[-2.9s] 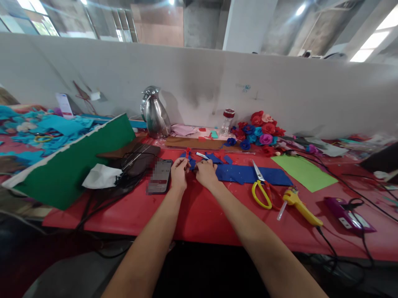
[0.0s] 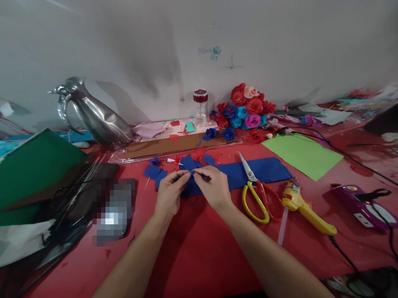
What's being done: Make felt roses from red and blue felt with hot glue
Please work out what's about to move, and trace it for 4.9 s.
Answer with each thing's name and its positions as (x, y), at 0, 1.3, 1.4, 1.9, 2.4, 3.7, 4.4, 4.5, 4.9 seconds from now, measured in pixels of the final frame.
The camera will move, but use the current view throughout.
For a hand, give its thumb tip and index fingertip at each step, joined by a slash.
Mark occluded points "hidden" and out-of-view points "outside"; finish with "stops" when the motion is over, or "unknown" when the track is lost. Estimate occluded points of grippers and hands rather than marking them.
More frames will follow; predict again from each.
left hand: (192, 174)/(187, 173) (190, 176)/(188, 178) (190, 175)/(188, 178) (190, 177)/(188, 178) (189, 176)/(187, 180) (185, 181)/(182, 187) (189, 177)/(187, 174) (190, 176)/(187, 174) (190, 175)/(186, 177)

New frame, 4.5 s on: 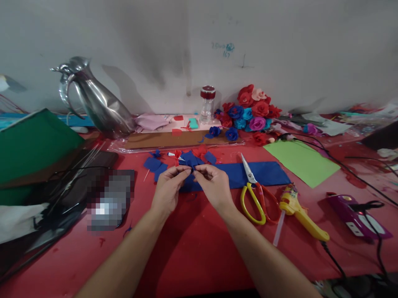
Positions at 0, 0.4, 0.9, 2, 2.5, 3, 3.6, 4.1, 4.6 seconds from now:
left hand: (192, 172)/(189, 169) (192, 171)/(187, 172) (190, 170)/(185, 174) (186, 172)/(183, 177) (193, 170)/(186, 176) (195, 170)/(189, 175) (194, 170)/(188, 175) (197, 173)/(191, 175) (197, 175)/(192, 174)
right hand: (194, 171)/(191, 171) (196, 173)/(187, 171) (195, 175)/(186, 171) (201, 166)/(201, 170) (196, 167)/(196, 171) (194, 168)/(196, 173) stops

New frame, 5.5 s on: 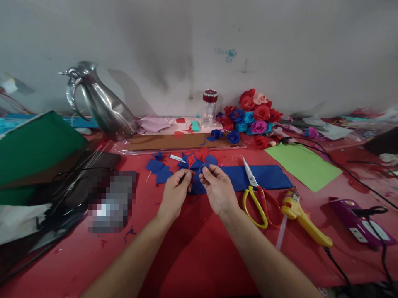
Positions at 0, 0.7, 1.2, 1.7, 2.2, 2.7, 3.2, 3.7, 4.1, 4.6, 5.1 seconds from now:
red felt rose bud on a stick: (190, 161) (197, 163) (201, 164) (201, 163) (201, 165) (183, 159) (187, 160) (187, 165) (189, 162) (185, 165) (186, 164)
small blue felt petal: (197, 170) (195, 173) (197, 172) (196, 172) (196, 170) (187, 170) (188, 169) (184, 170) (187, 168) (183, 170) (184, 169)
left hand: (193, 172)/(196, 177) (199, 175)/(197, 183) (202, 177)/(200, 188) (205, 177)/(203, 188) (205, 178)/(202, 187) (193, 172)/(190, 174) (195, 173)/(194, 173) (193, 176)/(191, 170) (189, 172)/(187, 171) stops
right hand: (201, 168)/(206, 169) (196, 173)/(199, 173) (196, 172)/(202, 173) (196, 173)/(202, 169) (194, 172)/(200, 173) (187, 177)/(186, 175) (188, 178)/(189, 179) (193, 178)/(190, 179) (196, 176)/(193, 178) (195, 177)/(189, 178) (195, 177)/(188, 177)

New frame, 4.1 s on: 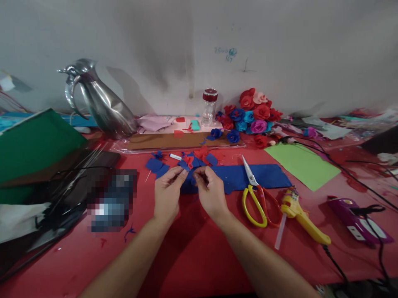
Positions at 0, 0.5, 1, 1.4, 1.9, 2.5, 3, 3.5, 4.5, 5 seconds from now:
red felt rose bud on a stick: (189, 161) (185, 164) (186, 163) (183, 164) (183, 165) (183, 166) (186, 166) (188, 166) (186, 165) (197, 167)
left hand: (189, 171)/(187, 170) (192, 170)/(191, 170) (192, 170)/(189, 170) (191, 169)/(189, 170) (191, 171)/(189, 172) (191, 173)/(190, 172) (197, 175)/(193, 170) (192, 176)/(191, 168) (192, 173)/(192, 169) (197, 174)/(192, 177)

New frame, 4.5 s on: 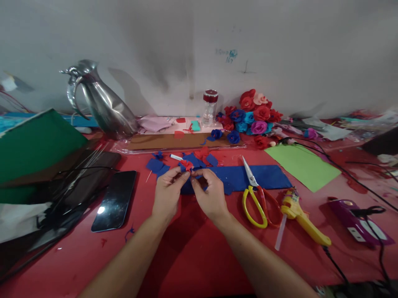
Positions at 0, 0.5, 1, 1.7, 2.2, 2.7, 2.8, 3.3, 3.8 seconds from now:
red felt rose bud on a stick: (187, 166) (197, 168) (202, 170) (204, 171) (202, 171) (201, 172) (200, 171) (200, 167) (201, 167)
small blue felt petal: (188, 171) (192, 169) (195, 169) (196, 170) (195, 170) stops
left hand: (193, 173)/(192, 170) (198, 174)/(193, 177) (201, 176)/(194, 183) (201, 177)/(195, 181) (202, 177)/(194, 181) (200, 178)/(191, 181) (200, 177)/(192, 180) (202, 176)/(196, 175) (195, 172)/(191, 171)
right hand: (193, 179)/(190, 178) (200, 171)/(197, 173) (205, 168)/(202, 171) (207, 166)/(205, 171) (206, 166)/(205, 173) (204, 169)/(201, 173) (204, 169)/(201, 173) (196, 175)/(195, 172) (194, 173)/(195, 174)

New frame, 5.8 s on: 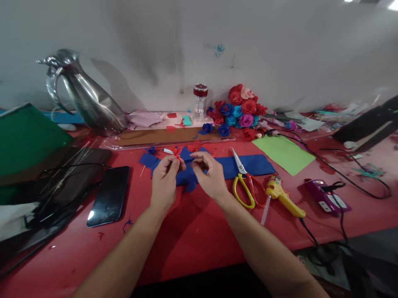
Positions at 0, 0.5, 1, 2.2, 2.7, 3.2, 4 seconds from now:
red felt rose bud on a stick: (177, 154) (183, 153) (178, 158) (186, 160) (192, 170) (197, 172) (202, 171)
small blue felt petal: (190, 185) (193, 181) (188, 178) (201, 182) (208, 192) (208, 192) (203, 194)
yellow hot glue gun: (283, 197) (283, 197) (283, 197) (283, 197) (283, 197) (283, 192) (231, 202)
left hand: (182, 159)/(182, 164) (187, 161)/(184, 163) (194, 167)/(192, 172) (204, 180)/(197, 179) (207, 184)/(200, 186) (205, 190)/(203, 192) (201, 190)/(201, 192)
right hand: (193, 164)/(190, 159) (192, 183)/(196, 175) (195, 181)/(194, 180) (201, 181)/(202, 176) (325, 190)/(317, 185) (284, 199)/(281, 190) (222, 210)/(228, 212)

